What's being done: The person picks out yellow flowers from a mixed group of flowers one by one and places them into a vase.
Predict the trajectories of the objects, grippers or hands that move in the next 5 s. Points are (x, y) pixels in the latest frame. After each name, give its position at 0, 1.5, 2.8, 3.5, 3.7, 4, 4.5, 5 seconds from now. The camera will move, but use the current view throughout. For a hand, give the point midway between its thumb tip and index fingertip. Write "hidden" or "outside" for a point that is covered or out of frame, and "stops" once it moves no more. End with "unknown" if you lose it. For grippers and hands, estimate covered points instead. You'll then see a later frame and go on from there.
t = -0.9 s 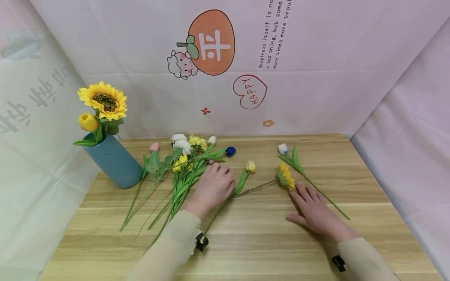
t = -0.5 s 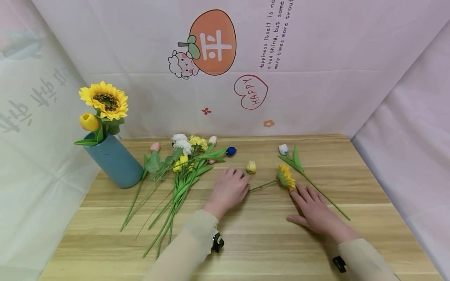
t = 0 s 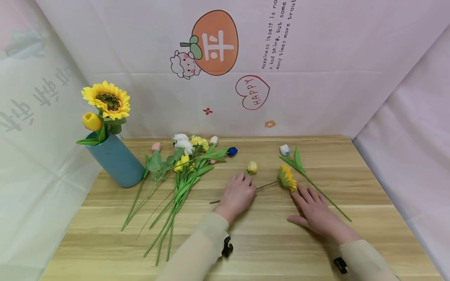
sunflower: (273, 183) (245, 168) (187, 128) (145, 115) (141, 112) (120, 114) (95, 136) (95, 136)
left hand: (257, 190) (219, 166) (163, 134) (127, 125) (120, 126) (110, 129) (105, 150) (176, 163)

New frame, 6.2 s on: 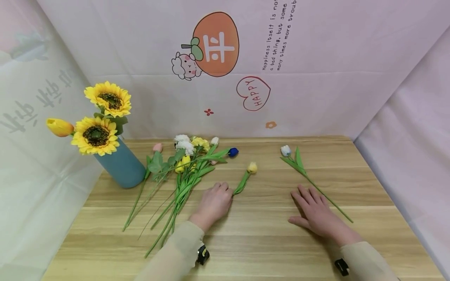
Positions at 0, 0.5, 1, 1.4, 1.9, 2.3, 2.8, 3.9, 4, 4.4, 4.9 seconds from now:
pale yellow tulip: (234, 194) (229, 196) (227, 188) (222, 167) (188, 143) (176, 136) (168, 130) (125, 116) (120, 119) (110, 124) (110, 124)
left hand: (235, 197) (228, 196) (226, 189) (218, 166) (184, 141) (172, 134) (161, 128) (115, 124) (112, 125) (99, 127) (174, 160)

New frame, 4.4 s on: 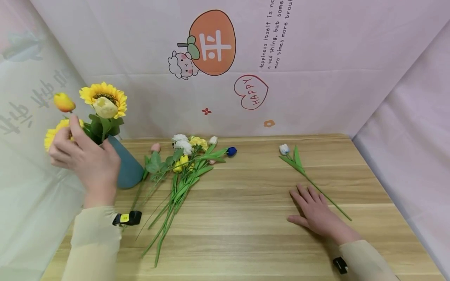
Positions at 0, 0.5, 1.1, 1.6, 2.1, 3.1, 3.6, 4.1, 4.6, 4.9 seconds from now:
blue tulip: (207, 157) (207, 157) (206, 154) (221, 180) stops
white flower with leafy stem: (163, 171) (163, 171) (163, 171) (163, 171) (163, 171) (161, 167) (159, 159) (149, 166) (152, 168) (152, 168)
left hand: (95, 128) (171, 160) (176, 173) (212, 193) (177, 181) (163, 176) (161, 168) (145, 178) (178, 186) (184, 188)

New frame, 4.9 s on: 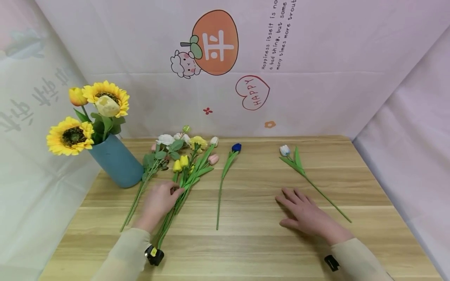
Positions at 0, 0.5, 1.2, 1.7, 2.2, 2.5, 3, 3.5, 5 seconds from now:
yellow carnation: (192, 158) (193, 160) (191, 144) (168, 124) (137, 98) (135, 99) (125, 91) (120, 108) (115, 110)
left hand: (185, 188) (178, 184) (160, 148) (141, 132) (120, 122) (115, 122) (108, 118) (108, 134) (183, 196)

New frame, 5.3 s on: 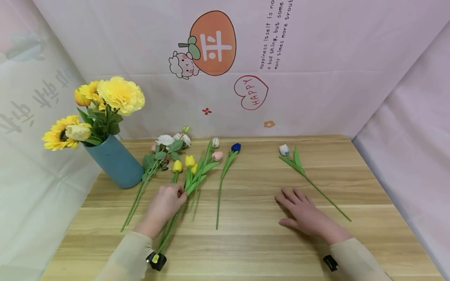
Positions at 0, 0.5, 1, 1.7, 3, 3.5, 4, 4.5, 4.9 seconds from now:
yellow tulip: (183, 197) (207, 200) (215, 206) (221, 207) (228, 209) (228, 209) (227, 211) (215, 209) (203, 203)
white tulip: (205, 166) (219, 167) (219, 168) (219, 168) (223, 173) (225, 172) (232, 167) stops
pink tulip: (195, 183) (215, 186) (217, 192) (221, 191) (228, 192) (231, 189) (244, 185) (247, 188) (247, 190)
left hand: (188, 194) (210, 200) (214, 203) (223, 202) (217, 215) (225, 216) (236, 226) (221, 221) (201, 209)

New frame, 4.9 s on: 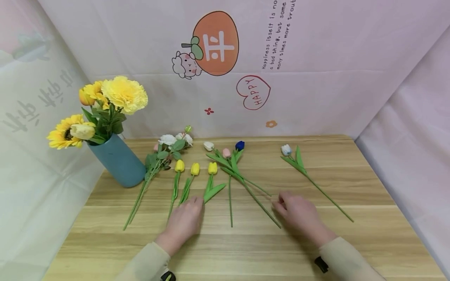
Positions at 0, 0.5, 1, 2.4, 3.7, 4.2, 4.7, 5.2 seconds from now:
yellow tulip: (205, 202) (193, 202) (189, 189) (131, 135) (92, 138) stops
left hand: (203, 209) (192, 209) (185, 192) (121, 135) (99, 149) (166, 180) (182, 209) (180, 207)

